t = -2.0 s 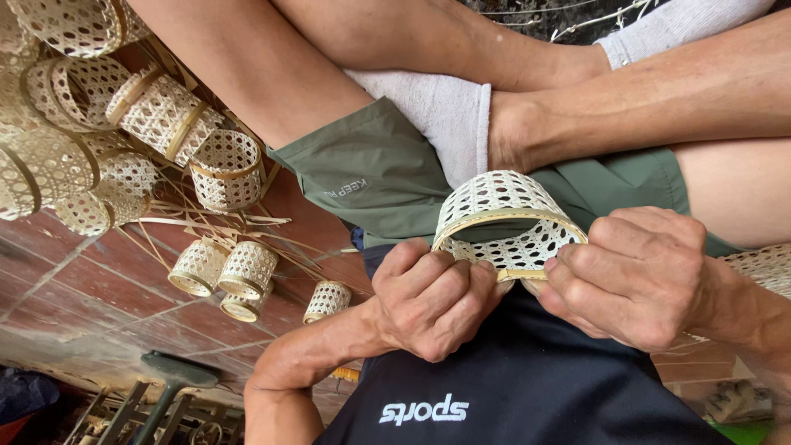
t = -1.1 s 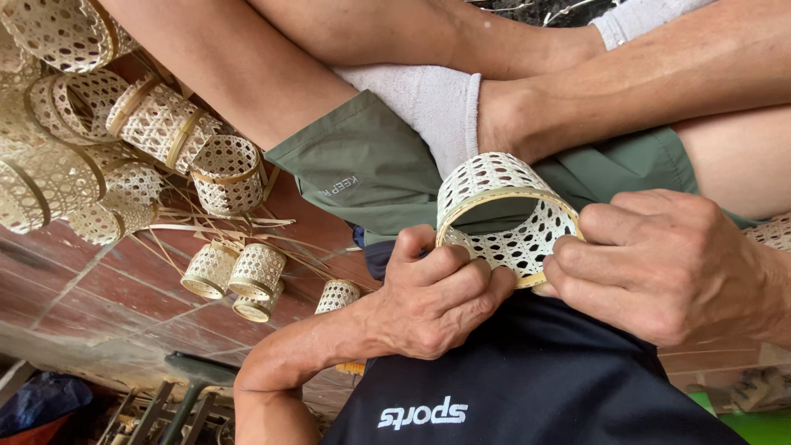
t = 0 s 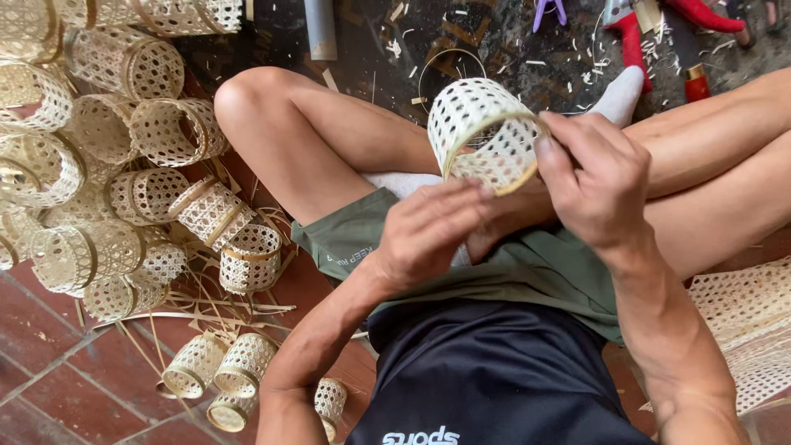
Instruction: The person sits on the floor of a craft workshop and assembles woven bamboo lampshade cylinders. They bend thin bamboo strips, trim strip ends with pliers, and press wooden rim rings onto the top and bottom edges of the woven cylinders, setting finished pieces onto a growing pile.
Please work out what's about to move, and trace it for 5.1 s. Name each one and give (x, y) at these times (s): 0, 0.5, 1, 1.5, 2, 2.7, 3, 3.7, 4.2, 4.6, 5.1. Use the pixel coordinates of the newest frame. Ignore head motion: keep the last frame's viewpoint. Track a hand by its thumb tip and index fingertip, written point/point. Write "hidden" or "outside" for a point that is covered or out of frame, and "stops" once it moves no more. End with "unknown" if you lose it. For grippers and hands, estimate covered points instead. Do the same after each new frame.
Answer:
woven bamboo cylinder: (484, 136) (481, 117) (492, 125) (480, 90) (483, 107) (475, 104) (477, 118) (484, 121) stops
left hand: (471, 216)/(477, 200) (453, 98)/(455, 70) (462, 98)/(476, 81) (439, 90)/(446, 51) (460, 79)/(457, 71) (453, 92)/(445, 83) (459, 89)/(443, 93) (461, 121)/(443, 84) (471, 108)/(456, 114) (473, 107)/(459, 116) (457, 108)/(448, 100)
right hand: (546, 139)/(550, 123) (491, 76)/(488, 67) (501, 94)/(498, 81) (501, 59)/(511, 51) (475, 69)/(505, 65) (488, 72)/(502, 74) (477, 77)/(504, 87) (500, 89)/(509, 68) (491, 97)/(515, 101) (499, 87)/(515, 100) (495, 85)/(506, 62)

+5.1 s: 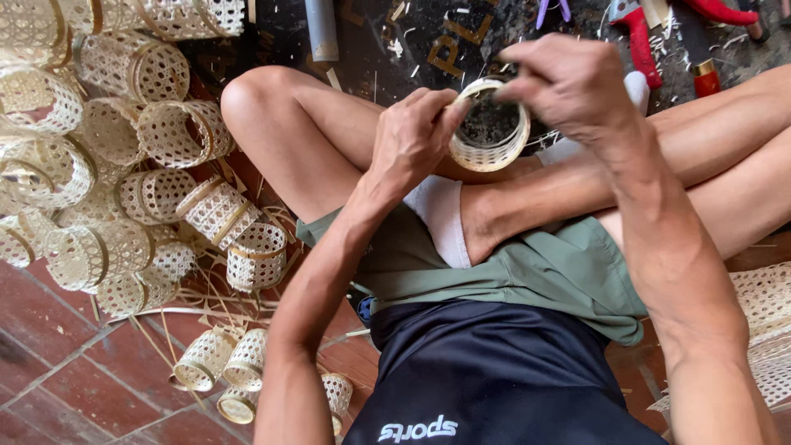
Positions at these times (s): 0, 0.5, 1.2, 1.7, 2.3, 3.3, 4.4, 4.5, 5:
woven bamboo cylinder: (488, 126) (488, 105) (497, 121) (504, 130) (495, 127) (496, 134) (493, 207) (494, 204) (508, 219)
left hand: (461, 107)/(452, 100) (445, 110)/(447, 94) (468, 126)/(467, 105) (488, 183)/(487, 169) (466, 131)/(464, 109) (445, 151)/(450, 124) (499, 175)/(505, 146) (502, 165)/(509, 142) (525, 180)/(530, 171)
right hand: (500, 84)/(512, 60) (531, 91)/(534, 74) (506, 106)/(510, 88) (532, 177)/(541, 162) (528, 123)/(532, 113) (536, 159)/(547, 144) (545, 187)/(536, 173) (564, 174)/(553, 161) (570, 194)/(576, 184)

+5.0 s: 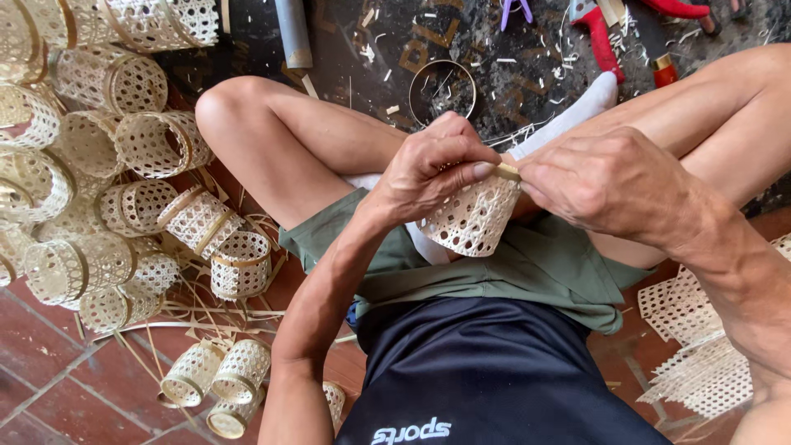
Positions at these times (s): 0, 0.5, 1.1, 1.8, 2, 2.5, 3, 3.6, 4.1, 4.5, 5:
woven bamboo cylinder: (473, 208) (468, 125) (537, 57) (455, 69) stops
thin bamboo rim ring: (442, 94) (442, 94) outside outside outside (455, 77) (460, 75) (461, 77) (471, 60) (471, 56) (460, 80)
purple clothespin: (515, 11) (515, 11) (515, 11) (506, 3) outside stops
left hand: (490, 172)/(495, 163) (449, 62)/(460, 74) (414, 44)/(413, 28) outside outside (416, 59)/(416, 32) (431, 59)/(423, 46) (439, 70)/(425, 53) (421, 74)/(443, 68) (416, 78)/(439, 74) (437, 88)/(421, 59)
right hand: (533, 182)/(537, 172) (529, 127)/(525, 89) (577, 62)/(571, 40) (505, 18)/outside outside (487, 44)/(480, 19) (479, 32)/(486, 18) (485, 37)/(490, 31) (511, 17)/(512, 9) (514, 20)/(515, 7) (492, 44)/(490, 28)

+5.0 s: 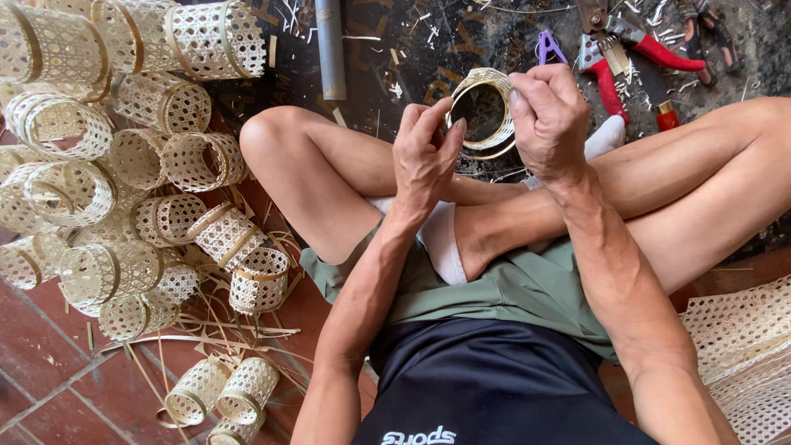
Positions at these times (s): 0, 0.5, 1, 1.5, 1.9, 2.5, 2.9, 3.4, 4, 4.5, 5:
woven bamboo cylinder: (483, 110) (483, 110) (483, 110) (487, 113) (486, 114) (489, 111) (484, 124) (484, 127) (481, 118) stops
left hand: (461, 125)/(448, 99) (461, 102)/(454, 97) (462, 94)/(457, 86) (458, 81)/(461, 59) (457, 77)/(464, 56) (459, 90)/(456, 90) (464, 89)/(464, 94) (457, 97)/(456, 101) (444, 113)/(435, 108) (454, 109)/(449, 115) (452, 124)/(448, 118)
right hand: (514, 90)/(513, 76) (512, 80)/(515, 71) (508, 75)/(514, 75) (498, 77)/(506, 79) (502, 74)/(508, 78) (503, 86)/(505, 75) (493, 77)/(500, 89) (490, 90)/(496, 97) (535, 95)/(534, 89) (511, 113)/(518, 105) (512, 127)/(519, 105)

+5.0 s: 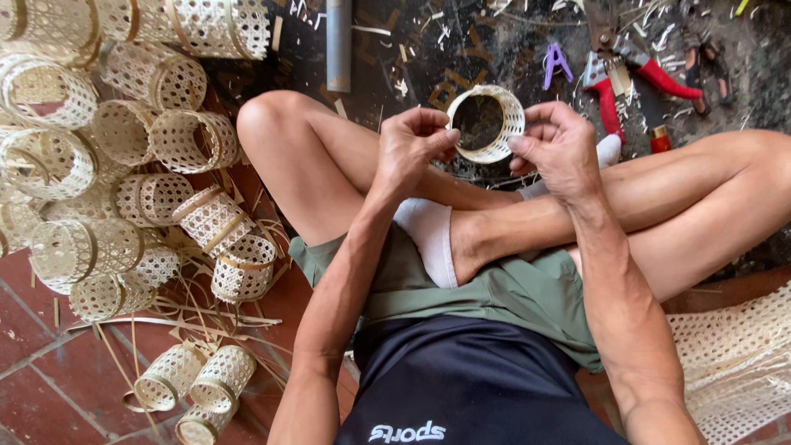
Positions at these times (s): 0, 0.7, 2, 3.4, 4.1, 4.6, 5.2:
woven bamboo cylinder: (486, 124) (491, 100) stops
thin bamboo rim ring: (482, 125) (490, 94) hidden hidden hidden hidden hidden
left hand: (454, 130)/(450, 123) (461, 123)/(455, 103) outside (364, 1)/outside outside outside outside
right hand: (512, 139)/(520, 117) (524, 123)/(532, 102) unknown

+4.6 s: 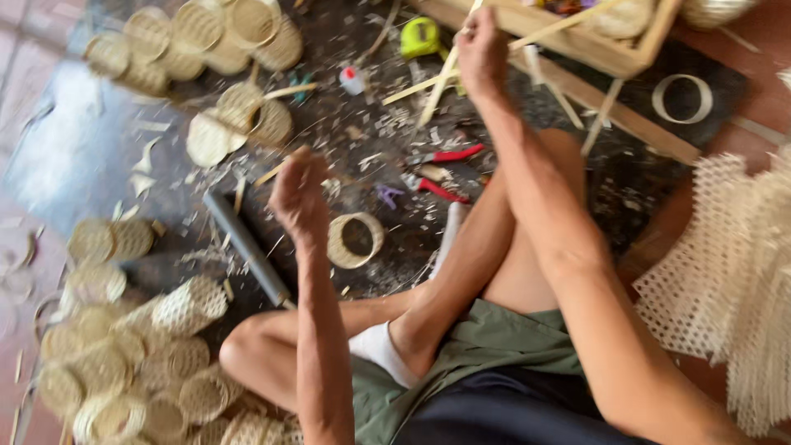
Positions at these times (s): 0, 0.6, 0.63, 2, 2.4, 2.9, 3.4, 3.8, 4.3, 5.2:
red-handled cutting pliers: (430, 172) (430, 172) (430, 172) (430, 172) (430, 172) (430, 172) (430, 172) (430, 172) (430, 172) (411, 162)
long bamboo strip: (282, 167) (292, 119) (294, 118) (309, 101) (304, 98) (303, 89) (304, 99) (333, 97) (328, 97) (420, 97)
shorter flat bamboo strip: (449, 64) (338, 151) (338, 149) (340, 146) (338, 142) (333, 141) (336, 145) (350, 143) (325, 126) (299, 220)
left hand: (315, 166)/(307, 152) (327, 155)/(319, 143) (328, 155)/(319, 143) (317, 140)/(309, 115) (316, 145)/(313, 121) (301, 139)/(303, 118) (318, 139)/(313, 118) (331, 151)/(333, 135) (319, 138)/(329, 140) (369, 147)/(374, 142)
right hand: (457, 25)/(464, 19) (343, 170)/(341, 165) (344, 173)/(342, 167) (352, 177)/(340, 162) (352, 176)/(350, 169) (354, 176)/(348, 166) (352, 180)/(352, 171) (355, 174)/(357, 172) (430, 187)/(420, 140) (409, 183)/(408, 166)

